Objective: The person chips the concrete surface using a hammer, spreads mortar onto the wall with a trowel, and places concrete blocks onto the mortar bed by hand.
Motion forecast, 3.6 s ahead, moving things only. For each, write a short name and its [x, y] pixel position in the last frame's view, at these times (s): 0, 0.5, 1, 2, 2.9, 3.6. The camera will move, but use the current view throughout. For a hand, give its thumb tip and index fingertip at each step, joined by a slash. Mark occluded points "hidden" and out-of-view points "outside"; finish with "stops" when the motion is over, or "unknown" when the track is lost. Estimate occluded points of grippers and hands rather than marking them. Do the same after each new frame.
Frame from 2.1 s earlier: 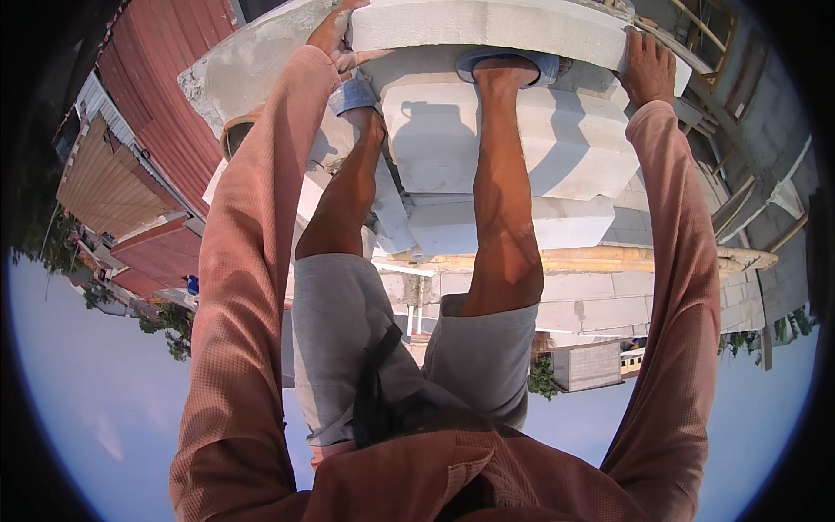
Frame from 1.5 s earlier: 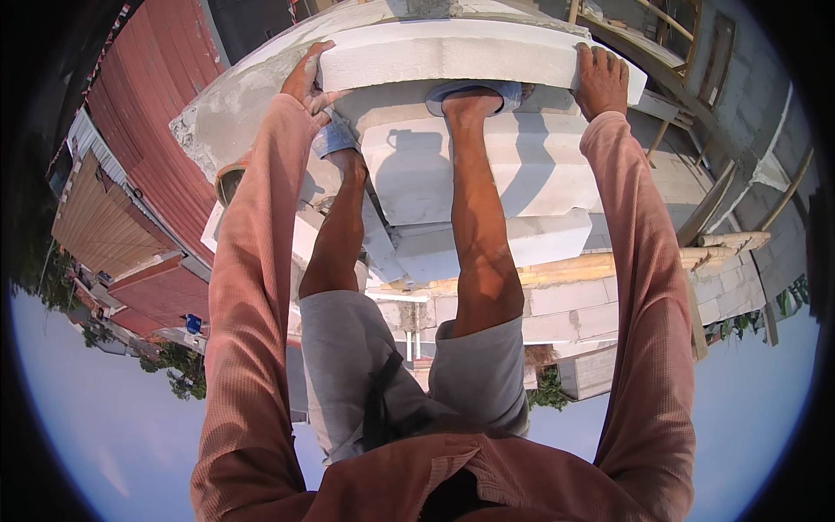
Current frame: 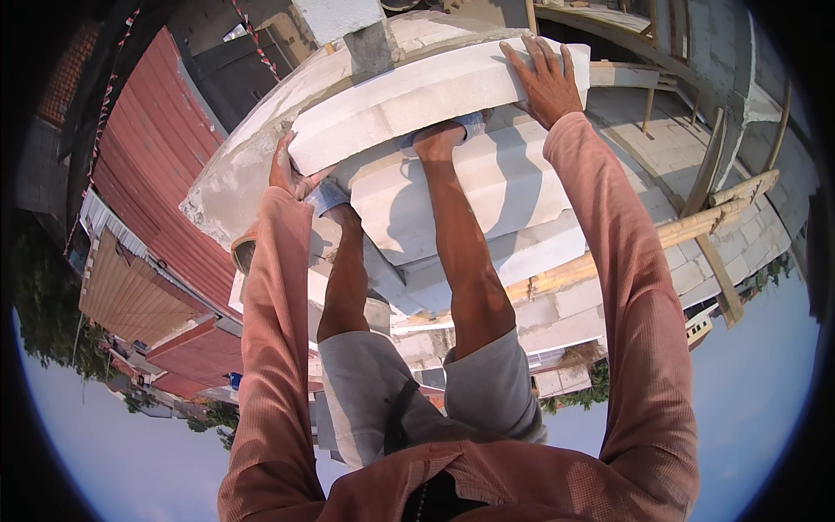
long white concrete block: [420, 94] [435, 86] [443, 87] [437, 85] [416, 96] [411, 92]
left hand: [291, 130]/[312, 131] [293, 129]/[309, 132] [285, 133]/[302, 132] [276, 131]/[304, 140] [283, 152]/[316, 143] [308, 127]/[319, 120]
right hand: [524, 82]/[510, 51] [560, 61]/[575, 62] [551, 63]/[569, 62] [558, 66]/[590, 71] [544, 53]/[542, 55] [547, 86]/[550, 51]

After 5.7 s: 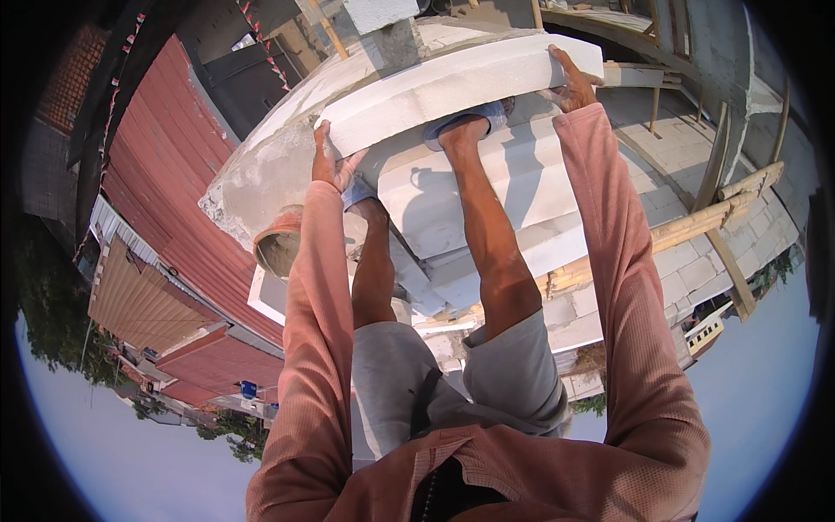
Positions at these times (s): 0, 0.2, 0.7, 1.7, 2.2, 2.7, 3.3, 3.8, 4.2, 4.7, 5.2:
long white concrete block: [446, 86] [447, 79] [472, 77] [414, 97] stops
trowel with orange handle: [309, 251] [309, 251] [309, 251] [309, 251] [309, 260] [292, 258] [325, 236] [299, 230] [348, 53] [357, 66] [332, 87]
left hand: [323, 122]/[342, 122] [329, 127]/[308, 135] [362, 150]/[356, 101] [377, 267]/[341, 254] [324, 280]/[303, 298] [305, 269]/[310, 264] [300, 266]/[307, 259] [301, 283]/[309, 278] [358, 306]/[358, 303] [370, 321]/[369, 320] [375, 317]/[371, 314]
right hand: [550, 48]/[551, 58] [572, 61]/[607, 88] [567, 63]/[580, 64] [446, 106]/[450, 78] [319, 254]/[317, 243] [328, 261]/[322, 241] [367, 232]/[351, 219] [325, 228]/[345, 206] [364, 57]/[377, 49] [372, 73]/[380, 64] [348, 84]/[362, 69]

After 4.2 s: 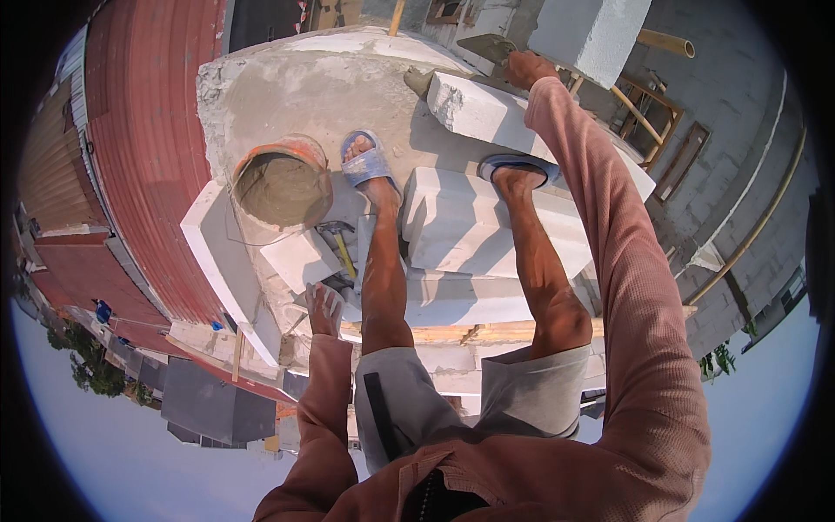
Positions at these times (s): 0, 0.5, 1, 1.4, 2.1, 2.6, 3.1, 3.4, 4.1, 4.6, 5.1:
trowel with orange handle: [493, 50] [487, 65] [457, 63] [371, 81] [397, 202] [538, 87] [523, 89] [520, 86] [612, 121] [569, 109] [615, 120]
left hand: [315, 289]/[306, 284] [320, 311]/[310, 307] [327, 308]/[315, 302] [317, 292]/[310, 286] [263, 225]/[270, 235] [318, 290]/[309, 292] [319, 306]/[302, 308] [321, 313]/[301, 304] [325, 325]/[309, 306] [310, 334]/[302, 314] [315, 329]/[296, 323]
right hand: [503, 64]/[511, 66] [494, 80]/[498, 77] [474, 72]/[489, 71] [431, 80]/[431, 83] [457, 224]/[436, 200] [565, 118]/[565, 109] [545, 106]/[548, 114] [543, 103]/[554, 111] [617, 133]/[627, 142] [585, 124]/[590, 117] [631, 142]/[634, 152]

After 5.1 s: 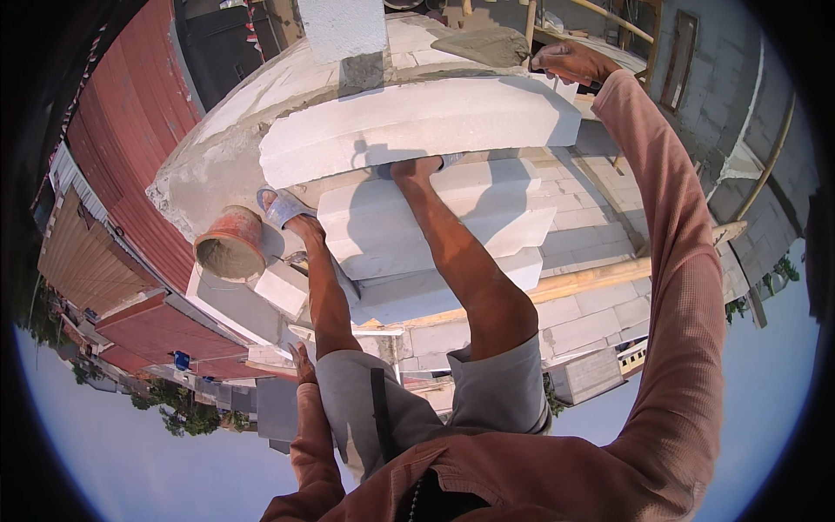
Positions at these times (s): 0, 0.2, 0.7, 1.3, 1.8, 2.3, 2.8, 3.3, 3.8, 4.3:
trowel with orange handle: [493, 48] [532, 38] [539, 77] [538, 68] [520, 57] [417, 77] [274, 101] [247, 208] [279, 168] [269, 181]
left hand: [299, 344]/[289, 340] [300, 345]/[288, 341] [289, 349]/[272, 343] [296, 347]/[280, 345] [307, 361]/[292, 356] [320, 364]/[310, 357] [329, 363]/[318, 350] [291, 350]/[278, 337] [211, 283]/[214, 285] [210, 287]/[223, 290]
right hand: [535, 65]/[550, 74] [564, 63]/[571, 67] [567, 103]/[570, 98] [573, 97]/[574, 90] [552, 78]/[557, 77] [433, 89]/[452, 88] [294, 104]/[329, 94] [266, 223]/[274, 229] [291, 191]/[288, 204] [286, 212]/[292, 223]

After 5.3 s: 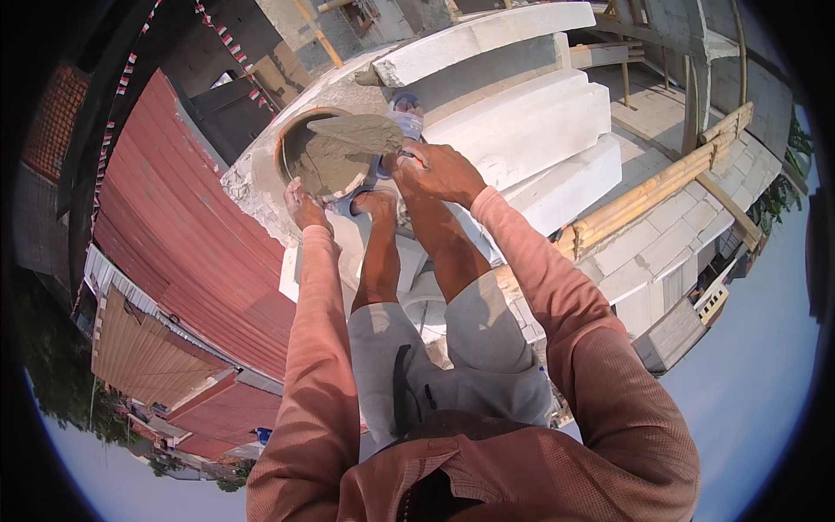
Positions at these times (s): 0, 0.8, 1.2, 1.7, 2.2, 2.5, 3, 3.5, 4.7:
orange mortar bucket: [324, 154] [316, 164] [338, 156] [353, 169] [347, 169] [344, 180] [336, 211] [334, 210] [328, 201]
trowel with orange handle: [368, 136] [354, 165] [340, 158] [350, 148] [352, 175] [358, 181] [377, 91] [364, 110] [344, 181]
left hand: [292, 187]/[294, 184] [270, 196]/[276, 195] [300, 199]/[314, 193] [325, 218]/[334, 212] [313, 214]/[317, 204] [306, 228]/[316, 221] [302, 252]/[313, 246] [302, 252]/[308, 246] [287, 214]/[291, 209]
right hand: [402, 165]/[406, 153] [378, 192]/[383, 181] [362, 178]/[371, 169] [376, 167]/[374, 155] [373, 182]/[382, 169] [389, 181]/[397, 172] [394, 121]/[398, 103] [376, 136]/[378, 121] [379, 197]/[379, 182]

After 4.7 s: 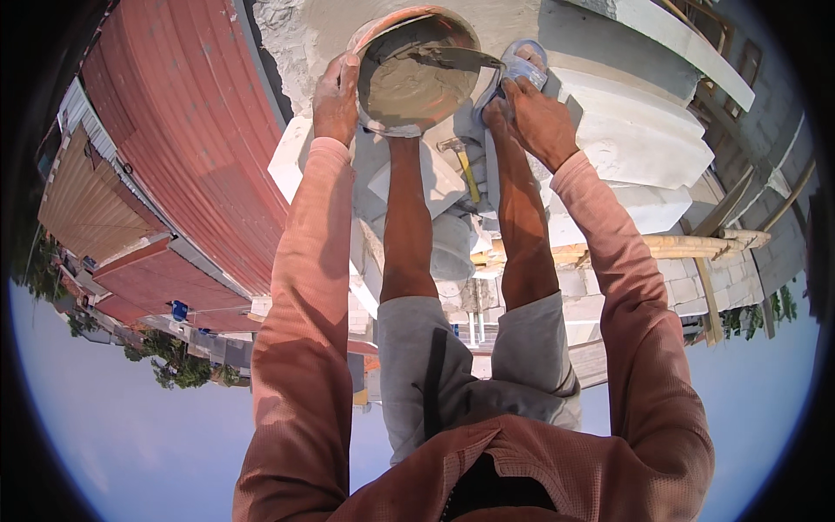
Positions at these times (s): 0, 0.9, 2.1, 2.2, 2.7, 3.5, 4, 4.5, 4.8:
orange mortar bucket: [414, 72] [389, 85] [415, 68] [421, 68] [395, 79] [393, 76] [400, 74] [394, 80] [390, 86]
trowel with orange handle: [463, 59] outside [454, 40] [438, 56] [424, 83] outside [436, 49] [425, 102] [382, 23]
left hand: [363, 53]/[360, 54] [315, 104]/[323, 98] [365, 93]/[362, 70] [365, 73]/[367, 59] [325, 94]/[328, 86] [320, 97]/[331, 91] [339, 81]/[345, 76] [331, 94]/[336, 88] [319, 110]/[333, 101]
right hand: [504, 106]/[509, 89] [520, 28]/[520, 16] [505, 80]/[511, 64] [469, 83]/[474, 72] [491, 85]/[507, 99] outside [491, 77]/[494, 59] [480, 124]/[485, 134] [458, 31]/[454, 32]

